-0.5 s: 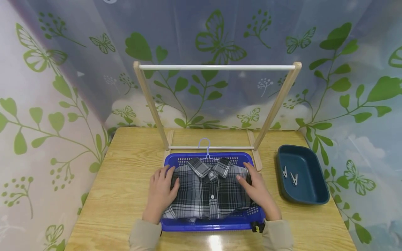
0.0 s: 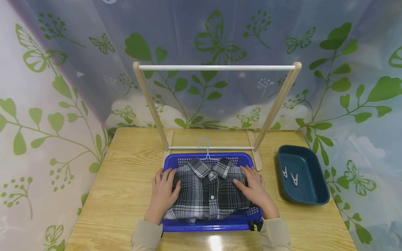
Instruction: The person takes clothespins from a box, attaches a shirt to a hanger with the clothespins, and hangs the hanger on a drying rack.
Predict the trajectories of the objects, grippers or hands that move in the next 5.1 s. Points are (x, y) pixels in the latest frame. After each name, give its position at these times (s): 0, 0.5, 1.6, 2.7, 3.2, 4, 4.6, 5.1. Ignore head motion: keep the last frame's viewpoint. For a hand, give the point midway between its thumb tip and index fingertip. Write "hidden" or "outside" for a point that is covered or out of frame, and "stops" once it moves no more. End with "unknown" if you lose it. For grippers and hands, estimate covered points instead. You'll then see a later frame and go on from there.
black and grey plaid shirt: (209, 191) (209, 191) (210, 194) (210, 190) (209, 188) (212, 184) stops
light blue plastic hanger: (208, 156) (209, 157) (210, 159) (212, 157) (210, 154) (211, 147) (213, 149) (217, 148)
left hand: (179, 173) (176, 173) (175, 171) (168, 168) (162, 166) (155, 168) (152, 168) (154, 171)
right hand: (236, 171) (238, 170) (242, 173) (248, 172) (251, 171) (267, 165) (273, 167) (279, 165)

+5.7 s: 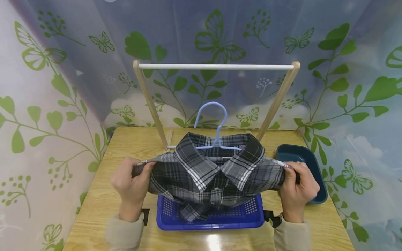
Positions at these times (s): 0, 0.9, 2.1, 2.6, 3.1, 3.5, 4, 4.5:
light blue plastic hanger: (217, 142) (216, 143) (209, 139) stops
left hand: (150, 164) (146, 166) (142, 166) stops
right hand: (283, 162) (291, 162) (302, 157) (299, 158) (296, 168) (293, 172) (289, 172) (289, 173)

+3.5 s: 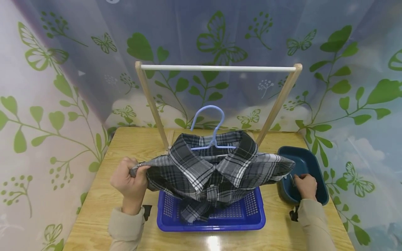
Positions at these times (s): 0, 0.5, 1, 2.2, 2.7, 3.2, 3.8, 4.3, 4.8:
white plastic clothespin: (296, 179) (298, 177) (296, 176) (295, 174) (300, 166) (303, 161) (307, 165) (305, 168) (292, 168)
right hand: (294, 173) (290, 174) (290, 174) (293, 171) (297, 163) (298, 155) (302, 156) (301, 159) (295, 159)

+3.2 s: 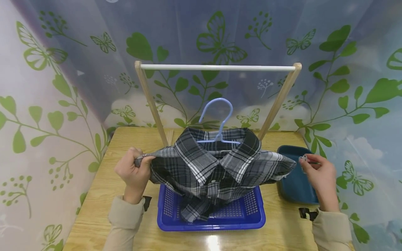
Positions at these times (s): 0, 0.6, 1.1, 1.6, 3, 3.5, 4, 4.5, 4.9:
black and grey plaid shirt: (215, 174) (215, 174) (214, 174) (213, 175) (209, 177) (205, 179) (195, 180) (189, 183) (190, 184)
light blue plastic hanger: (219, 137) (219, 136) (220, 136) (221, 135) (220, 134) (232, 111) (226, 118) (222, 135) (222, 135)
white plastic clothespin: (303, 160) (309, 162) (308, 164) (297, 161) (221, 140) (194, 136) (173, 134) (166, 139) (165, 140)
right hand: (298, 155) (302, 154) (302, 157) (297, 156) (226, 140) (199, 135) (175, 134) (166, 137) (165, 138)

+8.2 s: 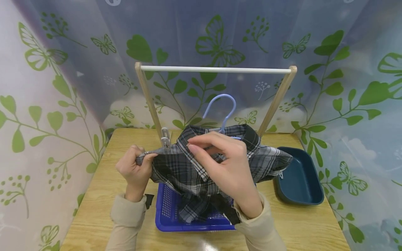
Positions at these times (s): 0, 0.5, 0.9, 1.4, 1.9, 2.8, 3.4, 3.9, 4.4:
black and grey plaid shirt: (201, 177) (210, 176) (213, 173) stops
right hand: (191, 146) (213, 156) (232, 164) (261, 170) (289, 175) (290, 164) (285, 162) (281, 169) unknown

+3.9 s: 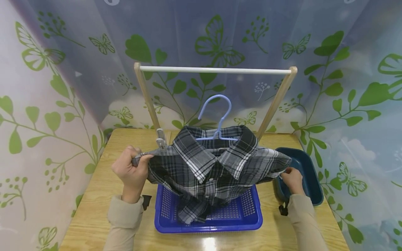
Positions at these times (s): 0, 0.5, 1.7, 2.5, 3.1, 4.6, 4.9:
white plastic clothespin: (280, 176) hidden (284, 172) (285, 172) (290, 167) (305, 153) (309, 148)

